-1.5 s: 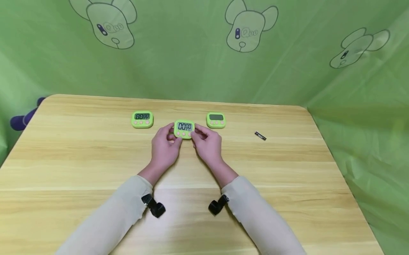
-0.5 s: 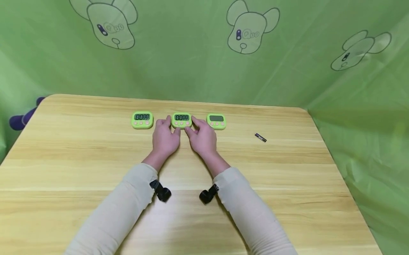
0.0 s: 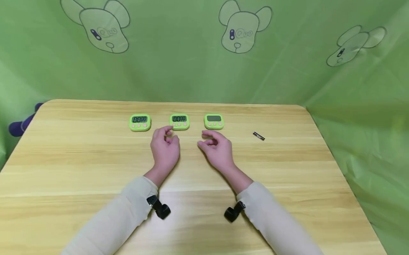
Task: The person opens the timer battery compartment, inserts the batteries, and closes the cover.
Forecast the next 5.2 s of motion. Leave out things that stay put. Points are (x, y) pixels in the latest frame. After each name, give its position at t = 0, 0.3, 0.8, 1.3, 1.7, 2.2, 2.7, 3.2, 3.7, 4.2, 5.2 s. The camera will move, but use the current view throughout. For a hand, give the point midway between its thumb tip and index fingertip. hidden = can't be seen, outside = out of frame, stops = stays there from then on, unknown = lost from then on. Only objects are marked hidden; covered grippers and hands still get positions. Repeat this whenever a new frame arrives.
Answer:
green digital timer: (214, 121) (214, 121) (214, 121) (214, 122) (214, 129) (213, 140) (212, 141) stops
left hand: (185, 132) (210, 137) (218, 124) (216, 124) (215, 130) (218, 134) (218, 136) stops
right hand: (210, 137) (228, 134) (233, 122) (232, 124) (231, 132) (230, 143) (228, 138) (227, 139) (227, 139) (224, 139) (232, 133)

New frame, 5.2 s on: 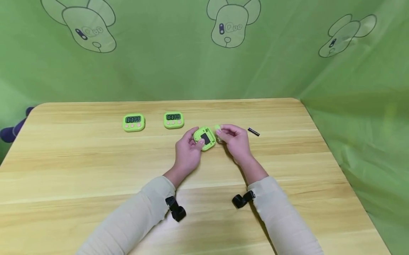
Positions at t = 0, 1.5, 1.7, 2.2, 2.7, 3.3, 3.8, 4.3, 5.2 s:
black AAA battery: (254, 132) (254, 132) (254, 132) (251, 133) (243, 131) (216, 138) (213, 138) stops
right hand: (226, 129) (255, 133) (257, 131) (254, 137) (251, 132) (229, 141) (225, 142) (224, 140) (233, 129)

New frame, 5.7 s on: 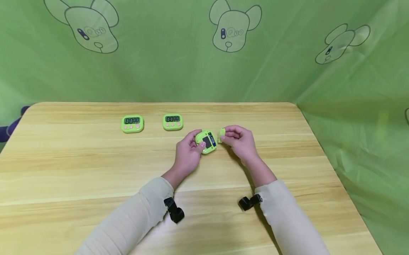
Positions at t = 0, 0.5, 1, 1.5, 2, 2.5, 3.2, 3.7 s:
green digital timer: (206, 142) (207, 143) (209, 147) (207, 145) (206, 137) (210, 131) (212, 120) (211, 120)
green battery cover: (221, 135) (214, 140) (215, 146) (213, 143) hidden hidden hidden hidden
left hand: (214, 137) (214, 137) (216, 140) (216, 138) (212, 134) (214, 132) (215, 122) (213, 124)
right hand: (231, 134) (226, 137) (225, 143) (223, 140) (222, 142) (229, 128) (229, 117) (232, 120)

